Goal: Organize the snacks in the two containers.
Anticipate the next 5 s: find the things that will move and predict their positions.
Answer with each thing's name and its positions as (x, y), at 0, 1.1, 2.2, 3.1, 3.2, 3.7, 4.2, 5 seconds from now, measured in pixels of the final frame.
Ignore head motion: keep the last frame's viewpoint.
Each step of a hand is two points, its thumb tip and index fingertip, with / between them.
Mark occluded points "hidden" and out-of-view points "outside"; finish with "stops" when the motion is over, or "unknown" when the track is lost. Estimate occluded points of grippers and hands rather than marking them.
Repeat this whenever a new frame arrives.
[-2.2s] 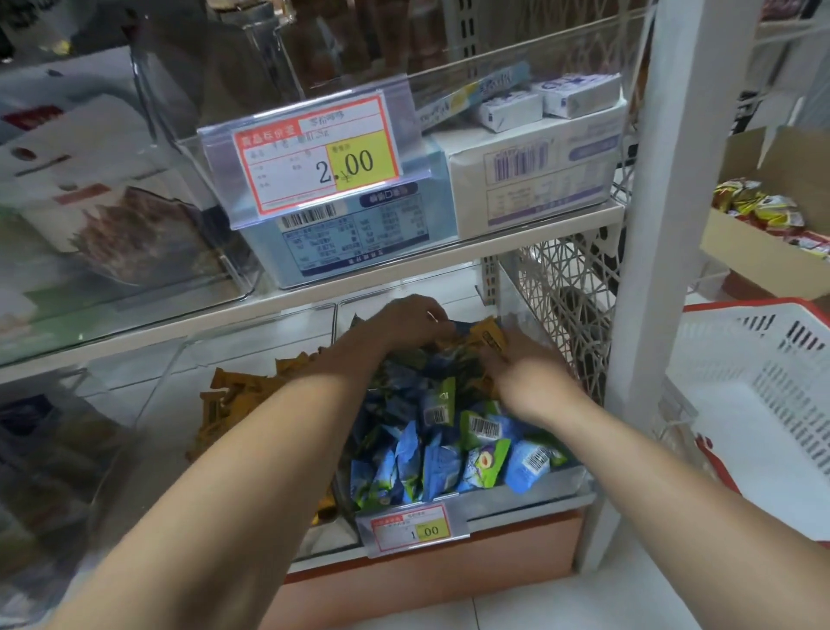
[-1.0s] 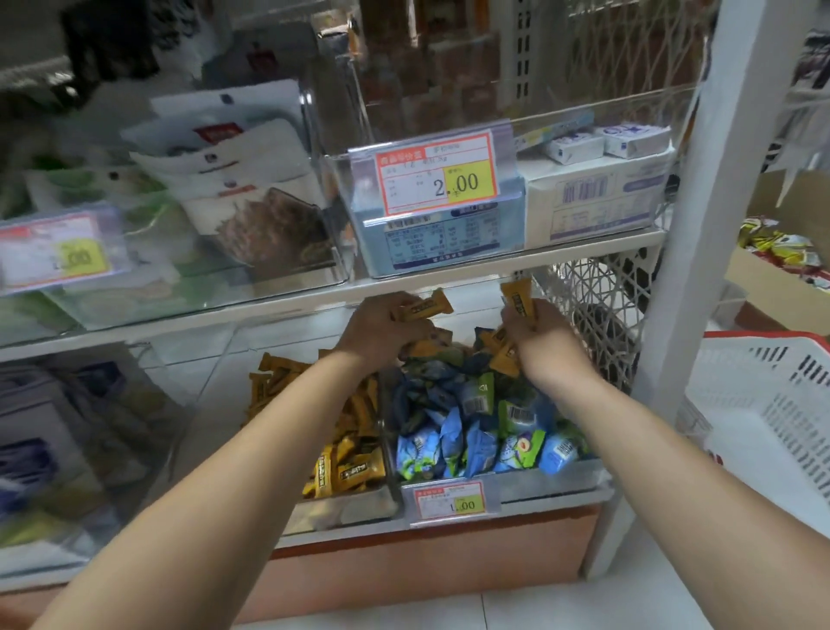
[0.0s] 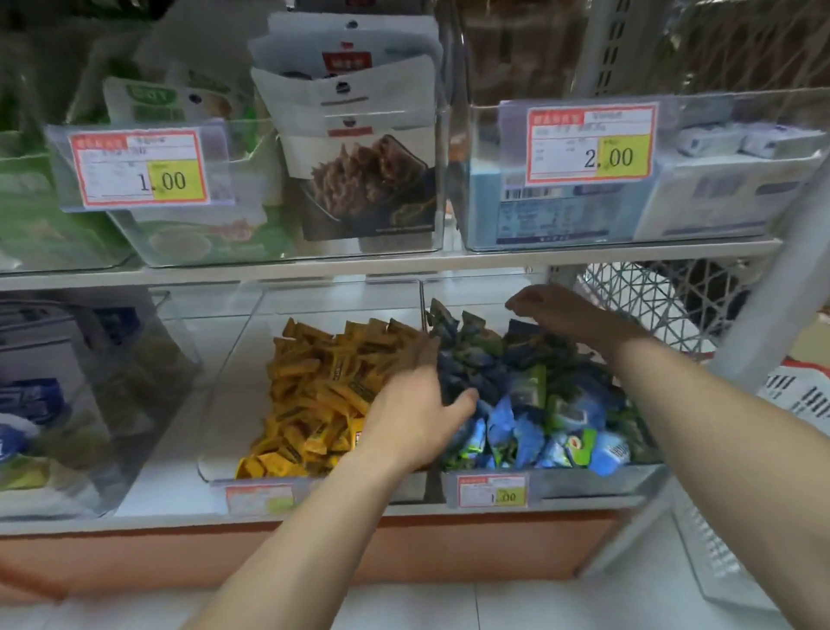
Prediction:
yellow snack packet: hidden (508, 305) (445, 324) hidden hidden hidden hidden hidden
yellow snack packet: hidden hidden hidden hidden hidden hidden (560, 374) (557, 344)
left hand: (475, 385)/(444, 332) (465, 385)/(432, 330) (458, 359)/(432, 303) (492, 343)/(490, 338) (520, 325)/(526, 326) (556, 356)/(547, 358) (576, 351)/(559, 348) (580, 389)/(578, 376)
right hand: (510, 305)/(507, 311) (498, 316)/(498, 310) (431, 342)/(430, 341) (502, 397)/(511, 353) (503, 397)/(506, 358) (510, 396)/(512, 368) stops

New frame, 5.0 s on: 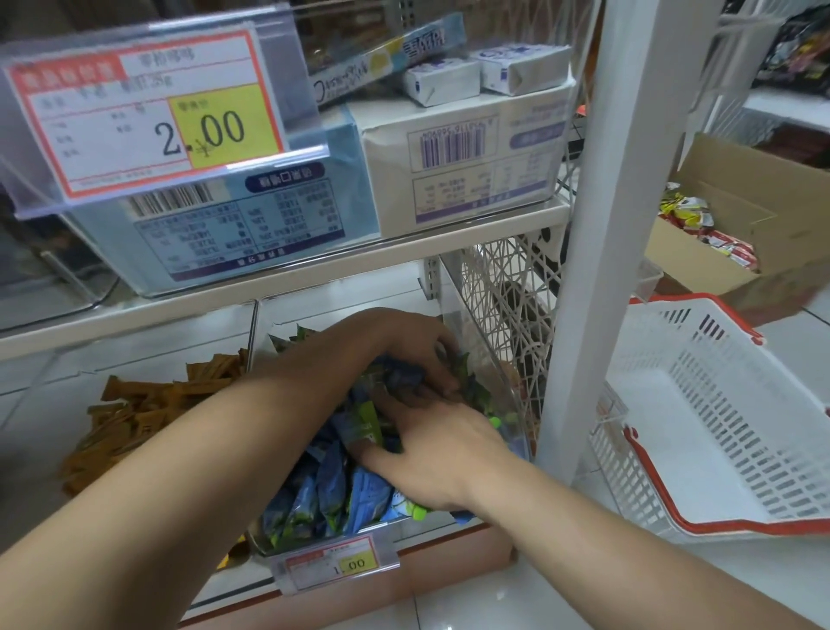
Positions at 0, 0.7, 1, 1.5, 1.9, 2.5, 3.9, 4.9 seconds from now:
yellow snack packet: (425, 343) (409, 313) (379, 312) (342, 350) hidden hidden hidden hidden
few yellow snack packets: hidden hidden hidden hidden hidden hidden (305, 363) (259, 364)
left hand: (455, 390)/(457, 372) (412, 323)/(403, 289) (368, 329)/(365, 307) (361, 379)/(337, 334) (161, 431)/(152, 410) (253, 465)/(246, 444) (250, 466)/(252, 432) (247, 407)/(263, 386)
right hand: (353, 439)/(369, 389) (349, 435)/(369, 385) (374, 333)/(398, 308) (345, 343)/(361, 320) (252, 470)/(258, 418) (312, 343)/(325, 337) (303, 392)/(305, 362) (239, 384)/(235, 382)

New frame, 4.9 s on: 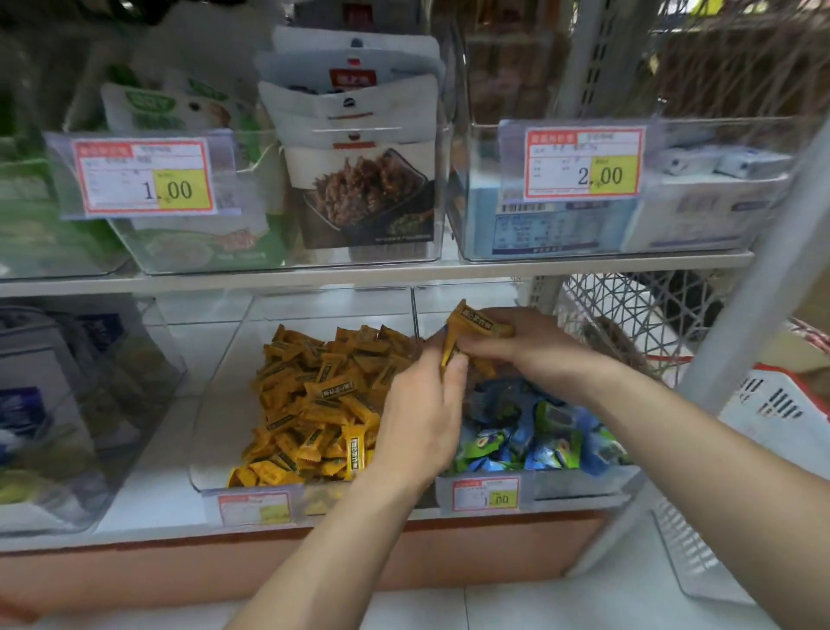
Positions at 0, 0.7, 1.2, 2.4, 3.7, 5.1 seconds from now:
few yellow snack packets: (469, 327) (332, 348) hidden hidden hidden hidden
left hand: (462, 355)/(458, 347) (355, 341)/(345, 333) (436, 377)/(412, 365) (439, 367)/(417, 329) (369, 359)/(347, 334) (447, 417)/(434, 375)
right hand: (455, 339)/(449, 337) (350, 378)/(342, 367) (436, 347)/(426, 344) (436, 322)/(448, 311) (436, 342)/(434, 342) (452, 451)/(448, 427)

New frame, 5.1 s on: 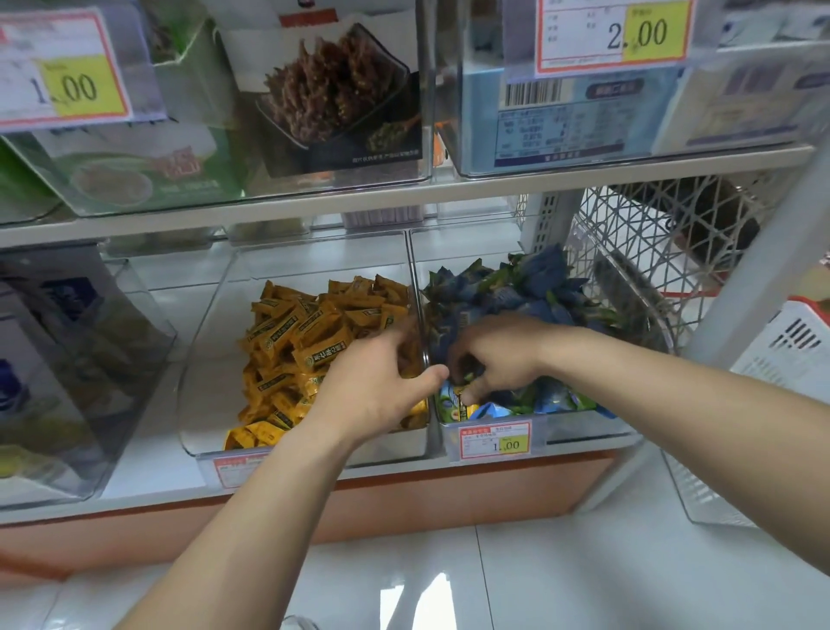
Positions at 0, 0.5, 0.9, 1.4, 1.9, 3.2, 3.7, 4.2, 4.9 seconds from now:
clear bin of blue and green snacks: (534, 338) (534, 338) (534, 338) (534, 338) (549, 351) (563, 345) stops
yellow snack packet: (464, 396) (457, 333) hidden hidden hidden hidden hidden hidden hidden
yellow snack packet: hidden hidden hidden hidden hidden (505, 385) (492, 382) (507, 337) hidden
left hand: (450, 366)/(434, 322) (446, 346)/(421, 297) (372, 333)/(359, 321) (453, 410)/(426, 351) (479, 413)/(421, 360) (521, 343)/(497, 270) (382, 342)/(357, 318) (497, 337)/(490, 306) (551, 406)/(542, 372)
right hand: (457, 401)/(452, 377) (454, 339)/(456, 323) (452, 357)/(453, 371) (461, 405)/(462, 386) (483, 406)/(479, 396) (495, 286)/(488, 287) (495, 375)/(492, 359) (507, 324)/(506, 301) (542, 379)/(529, 340)

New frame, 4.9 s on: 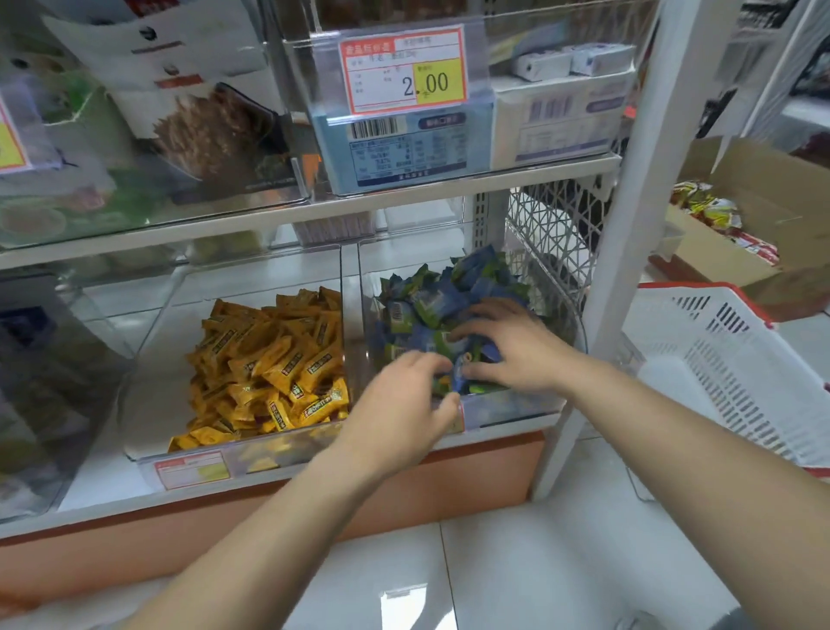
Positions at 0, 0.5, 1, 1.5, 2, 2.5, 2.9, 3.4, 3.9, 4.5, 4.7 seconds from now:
yellow snack packet: hidden hidden (423, 330) (392, 364) (397, 354) (367, 327) hidden hidden hidden hidden hidden
yellow snack packet: hidden hidden hidden (475, 351) (468, 341) (391, 318) hidden hidden hidden hidden hidden
yellow snack packet: hidden hidden hidden hidden hidden hidden hidden (419, 386) (421, 387) (374, 330) (370, 334)
left hand: (455, 390)/(451, 361) (474, 377)/(458, 385) (431, 333)/(428, 323) (399, 362)/(398, 346) (398, 342)/(399, 340) (395, 325)/(386, 306) (303, 345)/(270, 306) (391, 366)/(348, 326) (388, 369)/(348, 326) (387, 332)/(381, 317) (383, 336)/(373, 327)
right hand: (457, 369)/(449, 336) (470, 341)/(459, 312) (479, 323)/(477, 321) (486, 367)/(470, 339) (469, 324)/(455, 322) (394, 313)/(398, 310) (404, 384)/(391, 376) (423, 352)/(415, 356) (414, 389)/(404, 382) (400, 302)/(392, 301) (477, 327)/(482, 337)

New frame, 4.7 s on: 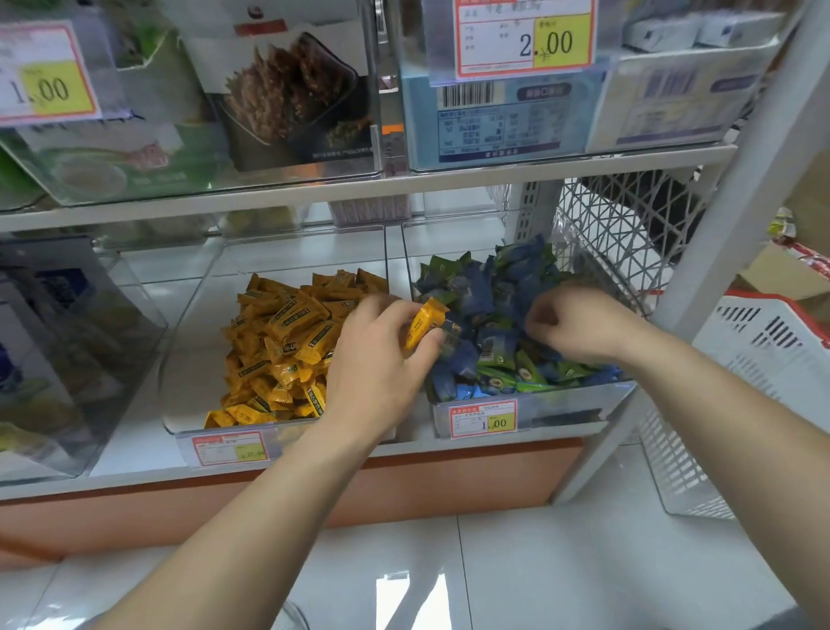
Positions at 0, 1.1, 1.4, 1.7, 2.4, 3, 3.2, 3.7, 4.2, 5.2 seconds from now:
yellow snack packet: (424, 323) (387, 318) (386, 319) (388, 319) (382, 317) (378, 295) (373, 296) hidden hidden hidden
few yellow snack packets: hidden hidden (477, 353) (443, 347) (441, 356) (412, 290) (402, 292) hidden hidden hidden
left hand: (437, 327)/(425, 316) (404, 316)/(405, 324) (406, 317)/(406, 321) (406, 319)/(406, 315) (398, 318)/(389, 304) (386, 285)/(399, 283) (395, 294)/(399, 297) (367, 303)/(340, 264) (425, 349)/(396, 318) (423, 348)/(399, 311)
right hand: (529, 324)/(533, 335) (501, 366)/(479, 352) (493, 358)/(480, 347) (468, 355)/(454, 343) (444, 373)/(448, 354) (398, 286)/(413, 278) (402, 282)/(401, 282) (461, 311)/(454, 309) (428, 402)/(424, 383) (439, 377)/(428, 376)

